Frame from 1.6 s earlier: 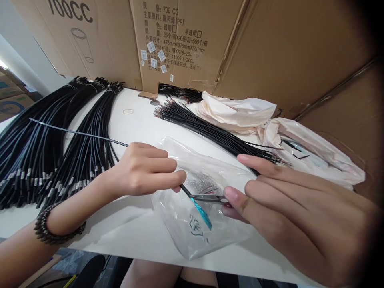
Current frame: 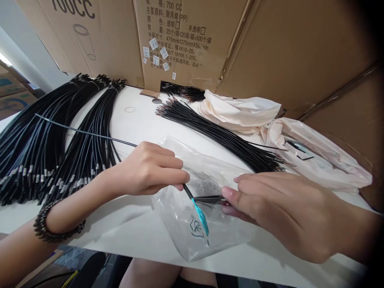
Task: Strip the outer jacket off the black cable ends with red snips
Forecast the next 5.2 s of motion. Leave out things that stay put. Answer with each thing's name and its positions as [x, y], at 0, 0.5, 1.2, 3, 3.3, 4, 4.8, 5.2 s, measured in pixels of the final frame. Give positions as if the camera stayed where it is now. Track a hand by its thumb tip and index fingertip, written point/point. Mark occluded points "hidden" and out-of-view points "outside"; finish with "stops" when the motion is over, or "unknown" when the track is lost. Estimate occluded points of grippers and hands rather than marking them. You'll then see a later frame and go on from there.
black cable: [117, 141] [118, 132] [99, 141] [117, 146] [110, 134] [110, 131] [115, 135] [118, 137]
red snips: [221, 200] [229, 172] [210, 149] [213, 221] hidden hidden [205, 143] [202, 145]
teal foil wrap piece: [201, 216] [206, 180] [201, 158] [203, 192] hidden hidden hidden hidden
left hand: [185, 184]/[178, 182] [186, 164]/[179, 163] [184, 156]/[174, 152] [179, 180]/[160, 194] [173, 162]/[161, 178] [173, 154]/[168, 166] [175, 161]/[169, 170] [175, 162]/[167, 172]
right hand: [244, 201]/[240, 214] [227, 179]/[231, 177] [199, 149]/[200, 153] [220, 193]/[229, 202] unknown

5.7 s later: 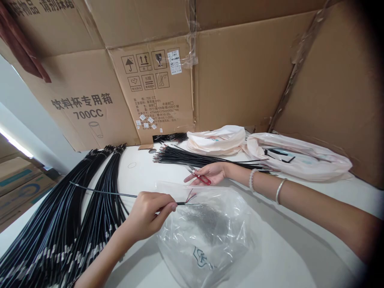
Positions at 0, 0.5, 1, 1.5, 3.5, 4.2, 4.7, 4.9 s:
black cable: [129, 195] [129, 195] [130, 195] [131, 195] [131, 194] [124, 200] [125, 202] [123, 204]
red snips: [200, 176] [191, 169] [190, 167] [195, 163] [206, 230] [195, 206] [198, 203] [200, 193]
left hand: [174, 202]/[171, 212] [173, 202]/[170, 212] [173, 202]/[170, 212] [173, 201]/[169, 212] [171, 204]/[172, 203] [172, 201]/[171, 200] [175, 202]/[174, 203] [178, 206]/[175, 204]
right hand: [192, 174]/[185, 181] [184, 167]/[177, 172] [182, 166]/[177, 171] [188, 162]/[183, 165] [200, 211]/[175, 198] [192, 190]/[186, 194] [194, 190]/[192, 204] [185, 199]/[197, 219]

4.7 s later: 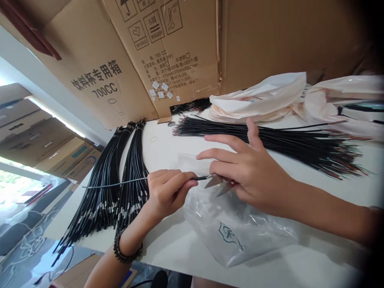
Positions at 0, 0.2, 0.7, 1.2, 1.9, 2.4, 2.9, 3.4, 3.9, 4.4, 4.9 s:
black cable: [141, 179] [140, 181] [141, 179] [146, 179] [153, 182] [158, 181] [144, 182] [130, 182] [133, 181] [136, 181] [136, 181]
red snips: [225, 182] [229, 171] [218, 185] [224, 186] [236, 186] [241, 200] [244, 170] [243, 198] [247, 192] [247, 196] [237, 196]
left hand: [196, 181]/[195, 180] [199, 184]/[196, 181] [193, 175]/[193, 179] [191, 184]/[191, 183] [188, 188]/[189, 194] [196, 190]/[199, 185] [173, 182]/[181, 184] [189, 188]/[182, 182] [193, 198]/[187, 191] [185, 197]/[195, 189] [181, 209]/[195, 200]
right hand: [220, 167]/[218, 182] [209, 178]/[224, 200] [223, 164]/[210, 166] [217, 178]/[218, 188] [227, 165]/[215, 177] [226, 169]/[221, 182] [233, 168]/[216, 169] [216, 218]/[179, 192] [217, 215]/[176, 197] [216, 222]/[175, 206] [208, 213]/[174, 210]

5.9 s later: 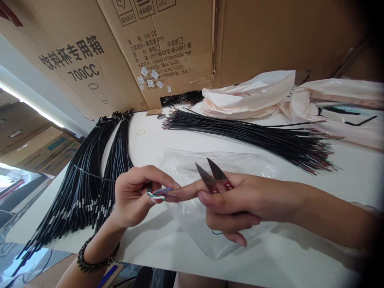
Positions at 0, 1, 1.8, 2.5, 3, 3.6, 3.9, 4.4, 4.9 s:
black cable: [110, 180] [115, 182] [115, 181] [117, 182] [120, 182] [118, 183] [116, 185] [116, 195] [121, 193]
red snips: [220, 186] [221, 176] [222, 175] [220, 173] [226, 183] [222, 180] [214, 178] [195, 186] [193, 176]
left hand: [157, 198]/[174, 187] [166, 188]/[173, 181] [166, 189]/[173, 182] [169, 188]/[175, 182] [175, 188]/[179, 186] [162, 182]/[176, 186] [158, 178]/[173, 184] [168, 174]/[178, 189] [168, 179]/[176, 191]
right hand: [194, 197]/[156, 199] [193, 178]/[159, 194] [192, 178]/[157, 196] [193, 178]/[158, 200] [204, 194]/[210, 210] [201, 198]/[201, 187] [204, 187]/[203, 178] [190, 193]/[191, 188] [196, 181]/[189, 173]

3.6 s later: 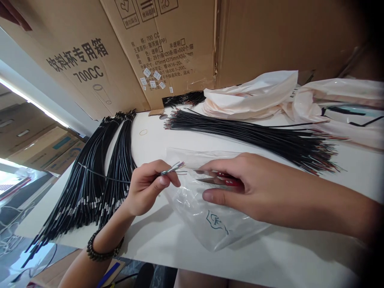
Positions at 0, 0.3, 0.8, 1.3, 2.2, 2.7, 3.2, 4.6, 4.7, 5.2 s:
black cable: [122, 181] [120, 182] [121, 192] [125, 190] [125, 186] [126, 185] [125, 185] [125, 182] stops
red snips: [222, 179] [214, 177] [196, 184] [194, 174] [190, 180] [189, 186] [191, 187] [217, 182] [219, 182] [211, 181]
left hand: [164, 180]/[177, 184] [160, 176]/[175, 182] [170, 172]/[179, 187] [170, 178]/[178, 189] [167, 183]/[173, 197] [169, 191]/[178, 201] [171, 185]/[182, 181] [176, 179]/[190, 169] stops
right hand: [201, 196]/[201, 186] [204, 185]/[203, 177] [190, 191]/[192, 186] [197, 180]/[190, 172] [197, 182]/[190, 179] [194, 188]/[189, 183] [197, 188]/[190, 186] unknown

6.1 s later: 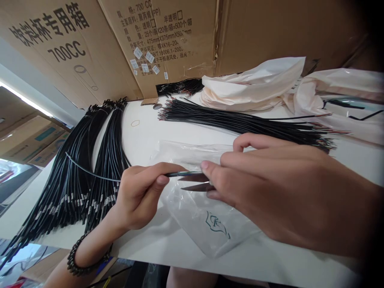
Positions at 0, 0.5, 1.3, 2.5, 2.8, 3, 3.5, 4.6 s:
black cable: [111, 180] [106, 179] [107, 186] [107, 185] [109, 185] [109, 194] [95, 213] [95, 188]
red snips: [207, 182] [209, 178] [195, 173] [195, 176] [196, 174] [204, 168] [215, 179] hidden
left hand: [167, 175]/[187, 174] [162, 173]/[182, 178] [158, 173]/[175, 183] [159, 177]/[178, 187] [161, 175]/[178, 185] [169, 171]/[180, 183] [180, 184]/[180, 178] [135, 198]/[151, 200]
right hand: [219, 181]/[205, 184] [210, 181]/[204, 181] [198, 179]/[191, 174] [199, 183]/[191, 174] [199, 181]/[193, 181] [201, 175]/[207, 188] [201, 182]/[214, 188] [224, 181]/[212, 178]

